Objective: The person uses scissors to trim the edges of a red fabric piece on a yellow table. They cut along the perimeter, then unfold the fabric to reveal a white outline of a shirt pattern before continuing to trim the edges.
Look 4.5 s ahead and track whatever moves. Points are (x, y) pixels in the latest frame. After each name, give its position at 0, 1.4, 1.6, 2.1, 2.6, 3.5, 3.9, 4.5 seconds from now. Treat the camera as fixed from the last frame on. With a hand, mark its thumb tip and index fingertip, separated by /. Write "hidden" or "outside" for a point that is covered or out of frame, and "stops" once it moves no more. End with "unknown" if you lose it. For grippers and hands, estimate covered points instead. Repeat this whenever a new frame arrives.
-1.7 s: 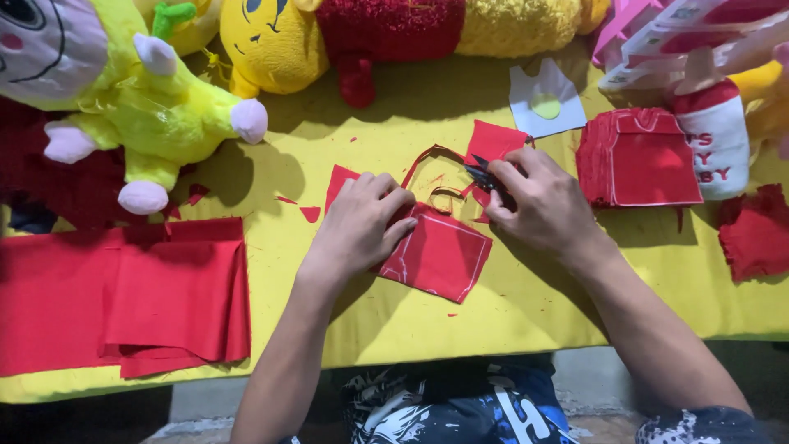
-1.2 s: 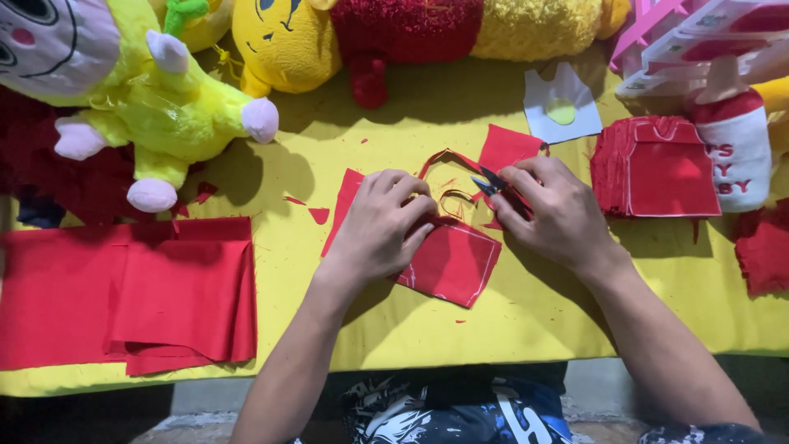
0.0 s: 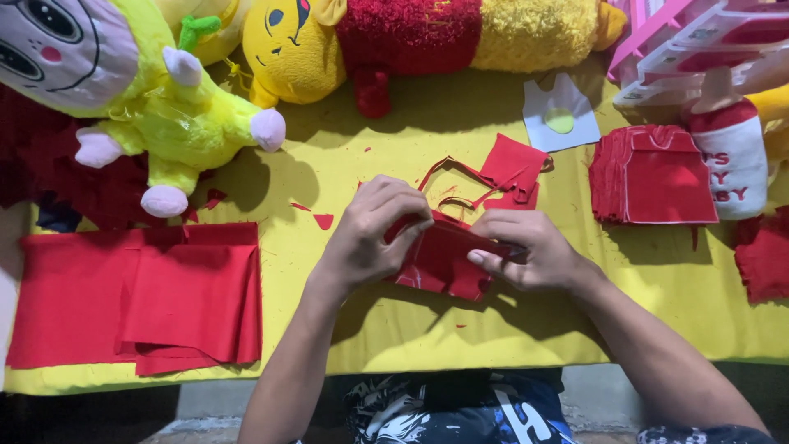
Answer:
red fabric piece with white shirt outlines: (438, 253) (435, 195) (440, 193) (444, 184) (446, 199) (445, 185) stops
small black thread scissors: (515, 253) (552, 196) (560, 193) (582, 200) (599, 200) (564, 182) (569, 183) (568, 187)
left hand: (430, 223)/(435, 218) (351, 164)/(349, 164) (353, 164)/(353, 158) (356, 178)/(384, 172) (377, 188)/(375, 171) (368, 189)/(398, 159) (368, 189)/(399, 163) (373, 192)/(397, 161)
right hand: (470, 252)/(464, 248) (513, 188)/(514, 182) (519, 185)/(519, 177) (541, 183)/(545, 182) (560, 178)/(553, 180) (533, 174)/(543, 149) stops

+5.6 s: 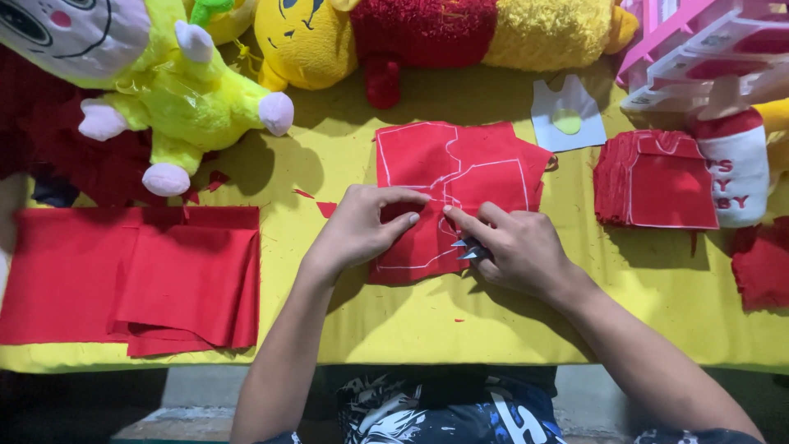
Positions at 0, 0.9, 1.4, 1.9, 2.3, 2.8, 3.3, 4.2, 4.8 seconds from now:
red fabric piece with white shirt outlines: (446, 200) (444, 197) (443, 199) (444, 198) (448, 189) (429, 160) (452, 158) (460, 250) (488, 263)
small black thread scissors: (475, 250) (468, 244) (468, 243) (477, 239) (522, 224) (533, 221) (531, 222) (524, 280) (556, 242)
left hand: (414, 217)/(432, 201) (412, 219)/(428, 196) (411, 220)/(428, 195) (413, 219)/(429, 193) (417, 207)/(434, 177) (423, 181)/(414, 127) (457, 220)/(437, 137) (469, 243)/(495, 223) (463, 309)/(445, 297)
right hand: (471, 239)/(451, 211) (462, 247)/(444, 206) (467, 249)/(445, 208) (472, 246)/(450, 202) (495, 209)/(484, 198) (502, 207)/(497, 208) (501, 208)/(495, 208) (511, 296)/(531, 294) (539, 267)/(515, 267)

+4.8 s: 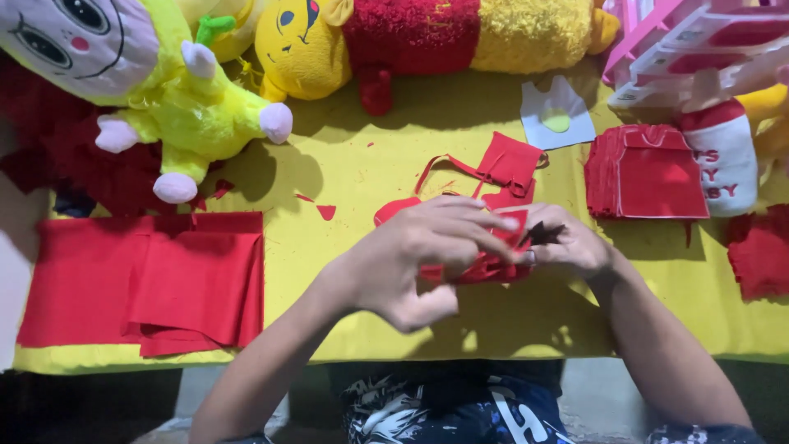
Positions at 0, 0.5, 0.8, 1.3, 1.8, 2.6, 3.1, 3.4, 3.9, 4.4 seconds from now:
red fabric piece with white shirt outlines: (475, 253) (459, 272) (456, 254) (463, 247) (406, 251) (416, 259) (421, 254) (416, 255) (413, 258) (412, 260)
small black thread scissors: (542, 233) (545, 220) (547, 213) (550, 210) (541, 207) (523, 209) (509, 203) (506, 213) (513, 219) (513, 219)
left hand: (446, 294)/(429, 282) (452, 233)/(448, 231) (440, 217)/(449, 185) (448, 212)/(440, 213) (394, 202)/(378, 200) (480, 217)/(475, 202) (461, 208)/(477, 199) (466, 213)/(470, 197) (466, 235)/(484, 212) (464, 236)/(483, 214)
right hand: (526, 258)/(505, 260) (524, 244)/(523, 252) (523, 233)/(517, 241) (526, 232)/(522, 240) (507, 220)/(500, 221) (493, 214)/(491, 216) (514, 198)/(490, 194) (506, 214)/(492, 207) (500, 228)/(486, 226) (503, 227)/(485, 224)

